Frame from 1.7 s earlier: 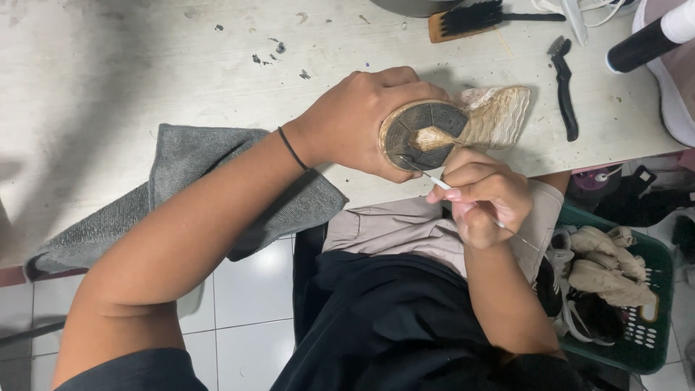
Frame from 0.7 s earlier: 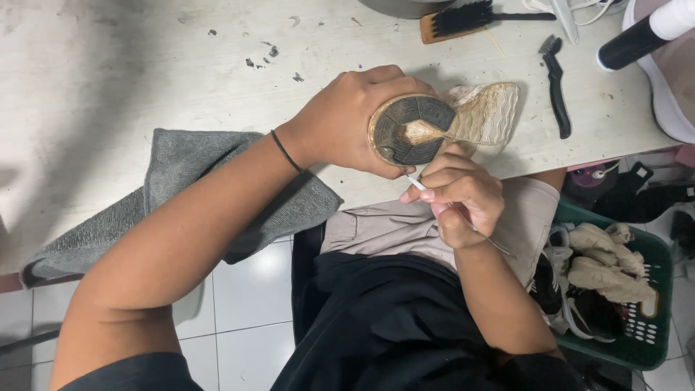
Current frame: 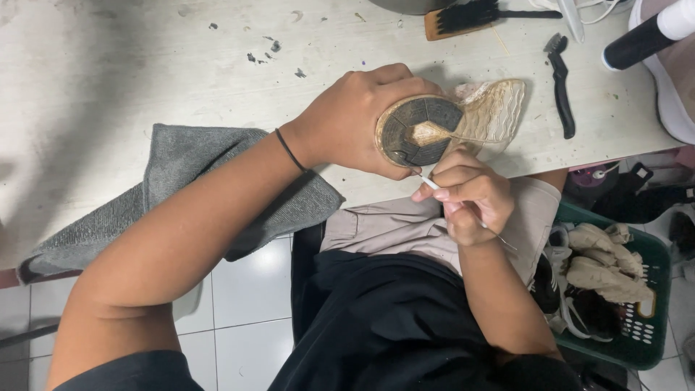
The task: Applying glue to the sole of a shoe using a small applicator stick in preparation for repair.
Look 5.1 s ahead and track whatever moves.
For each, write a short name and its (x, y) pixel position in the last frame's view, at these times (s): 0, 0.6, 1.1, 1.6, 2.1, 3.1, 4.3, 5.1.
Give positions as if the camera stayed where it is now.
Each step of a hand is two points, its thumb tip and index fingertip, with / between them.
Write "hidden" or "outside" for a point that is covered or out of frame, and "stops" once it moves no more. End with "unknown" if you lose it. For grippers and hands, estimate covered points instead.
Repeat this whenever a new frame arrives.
thin metal pick with white handle: (451, 199) (460, 201) (473, 197) (478, 197) (458, 197) (461, 181) (466, 173) (452, 189)
left hand: (416, 167)/(445, 100) (416, 168)/(448, 100) (422, 167)/(447, 99) (422, 173)/(447, 99) (421, 172)/(446, 100) (424, 180)/(448, 102) (427, 180)/(449, 101) (428, 184)/(449, 102)
right hand: (451, 198)/(446, 199) (454, 198)/(452, 200) (465, 199)/(462, 200) (475, 198)/(473, 201) (460, 190)/(451, 195) (466, 181)/(461, 186) (472, 172)/(465, 179) (458, 187)/(443, 192)

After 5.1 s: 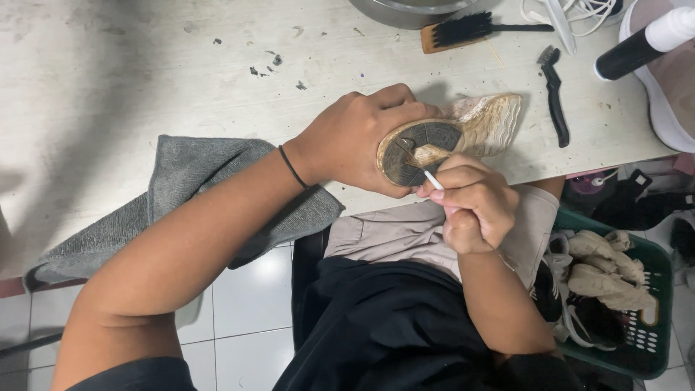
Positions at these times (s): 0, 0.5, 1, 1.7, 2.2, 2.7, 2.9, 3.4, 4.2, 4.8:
thin metal pick with white handle: (447, 197) (468, 197) (452, 201) (453, 194) (470, 184) (465, 189) (467, 189) (464, 186) (465, 189) (482, 182)
right hand: (453, 194)/(439, 200) (470, 198)/(464, 203) (455, 201)/(445, 206) (456, 196)/(447, 202) (467, 188)/(460, 192) (469, 190)/(461, 194) (469, 191)/(462, 194) (468, 190)/(459, 194) (467, 193)/(462, 196) (479, 190)/(473, 194)

